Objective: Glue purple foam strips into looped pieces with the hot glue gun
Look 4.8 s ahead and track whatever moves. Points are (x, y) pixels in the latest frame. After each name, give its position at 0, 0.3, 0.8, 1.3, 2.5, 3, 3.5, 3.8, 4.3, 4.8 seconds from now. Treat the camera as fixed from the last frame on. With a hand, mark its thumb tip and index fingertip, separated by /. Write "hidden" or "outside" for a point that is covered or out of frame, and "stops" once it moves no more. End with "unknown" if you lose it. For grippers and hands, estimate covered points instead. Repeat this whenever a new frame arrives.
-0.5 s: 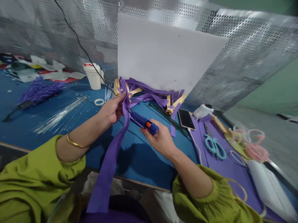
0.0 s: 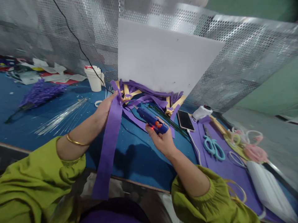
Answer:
blue hot glue gun: (153, 120) (136, 131) (140, 135) stops
long purple foam strip: (112, 133) (115, 134) (130, 135) (159, 118) (152, 119) (151, 120) stops
left hand: (119, 92)/(122, 93) (122, 92)/(124, 92) (134, 96)/(130, 99) (140, 105)/(136, 104) (143, 118)/(142, 119) (145, 119)/(143, 119) (145, 122)/(145, 121) (146, 121)/(144, 122) (144, 120)/(145, 119) (145, 120)/(144, 121)
right hand: (146, 126)/(148, 127) (145, 136)/(138, 128) (140, 130)/(139, 116) (153, 124)/(159, 108) (157, 121)/(160, 125) (155, 122)/(156, 127) (152, 124)/(153, 128) (151, 125)/(152, 128) (155, 122)/(155, 126) (153, 123)/(154, 127)

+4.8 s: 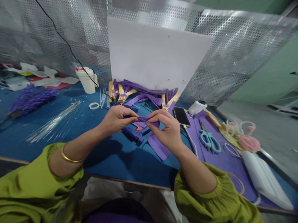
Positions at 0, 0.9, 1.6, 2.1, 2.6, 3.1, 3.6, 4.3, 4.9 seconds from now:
long purple foam strip: (144, 120) (145, 119) (149, 114) (149, 111) (149, 109) (142, 118) (138, 123) (120, 129) (123, 129)
left hand: (140, 119)/(139, 120) (142, 122)/(142, 119) (137, 115)/(137, 115) (135, 109)/(133, 110) (121, 90)/(122, 100) (133, 106)/(130, 107) (128, 102)/(126, 103) (125, 101)/(123, 101) unknown
right hand: (148, 121)/(149, 125) (148, 121)/(150, 125) (157, 115)/(158, 119) (160, 112)/(162, 116) (158, 115)/(158, 114) (141, 125)/(142, 120) (140, 127)/(138, 120) (144, 130)/(138, 128) (143, 136)/(140, 131)

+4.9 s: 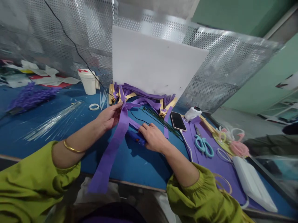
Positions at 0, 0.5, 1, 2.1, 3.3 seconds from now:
blue hot glue gun: (137, 137) (146, 122) (144, 124) (144, 125) (141, 128)
right hand: (141, 138)/(138, 133) (140, 129)/(143, 129) (138, 130)/(143, 131) (137, 130)/(147, 134) (135, 133)/(146, 138)

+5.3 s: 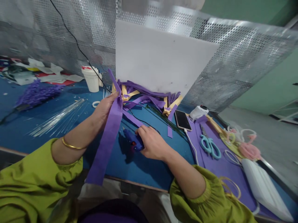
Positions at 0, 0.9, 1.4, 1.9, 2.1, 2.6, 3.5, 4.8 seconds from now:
long purple foam strip: (115, 118) (131, 114) (143, 109) (145, 108) (146, 109) (145, 113) (148, 117) (146, 123)
left hand: (122, 92)/(122, 94) (127, 96)/(126, 95) (128, 99)/(126, 98) (133, 106)/(131, 105) (133, 106)/(131, 106) (139, 122)/(140, 109) (142, 119)/(141, 119) (145, 125)/(144, 126)
right hand: (140, 145)/(137, 137) (155, 118)/(154, 109) (156, 124)/(155, 110) (159, 116)/(159, 115) (163, 115)/(163, 118) (160, 118)/(158, 120) (160, 117)/(161, 121) (149, 126)/(150, 128)

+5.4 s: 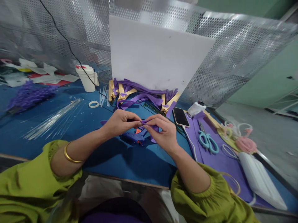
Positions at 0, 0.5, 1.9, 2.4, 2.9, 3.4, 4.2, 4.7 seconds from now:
blue hot glue gun: (136, 138) (136, 138) (136, 138) (136, 138) (136, 138) (136, 138) (148, 120) (146, 121)
long purple foam strip: (143, 122) (143, 118) (143, 103) (135, 112) (128, 109) (124, 110) (127, 109) (126, 109)
left hand: (143, 124)/(142, 125) (140, 122)/(138, 125) (127, 99)/(124, 104) (136, 110)/(134, 112) (127, 101)/(127, 104) (126, 101)/(126, 102) (130, 102)/(127, 103) (131, 102)/(128, 104)
right hand: (145, 124)/(146, 128) (151, 119)/(152, 123) (170, 108)/(169, 112) (144, 125)/(144, 118) (135, 138)/(131, 130) (147, 135)/(135, 130) (142, 127)/(143, 125) (141, 128)/(143, 126)

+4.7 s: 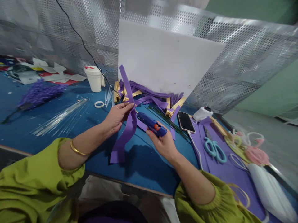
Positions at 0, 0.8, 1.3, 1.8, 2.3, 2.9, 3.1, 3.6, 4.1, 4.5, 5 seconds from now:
blue hot glue gun: (152, 125) (151, 124) (151, 125) (150, 126) (149, 127) (147, 128) (147, 128) (145, 130) (140, 133) (139, 137) (139, 139)
long purple foam strip: (132, 111) (132, 113) (131, 112) (130, 110) (127, 108) (125, 107) (124, 107) (123, 106) (124, 104) (125, 102) (131, 100)
left hand: (137, 104)/(134, 106) (137, 104)/(133, 106) (136, 103)/(133, 105) (133, 101)/(131, 102) (131, 99)/(128, 100) (129, 96)/(126, 99) (129, 96)/(127, 98) (126, 96)/(125, 97) unknown
right hand: (146, 131)/(148, 129) (145, 130)/(152, 134) (145, 130)/(151, 133) (144, 132)/(152, 136) (144, 133)/(151, 137) (143, 135)/(153, 139) (142, 135)/(153, 140) (141, 137)/(152, 141) (140, 139)/(145, 139) (152, 141)/(142, 132) (149, 134)/(149, 115)

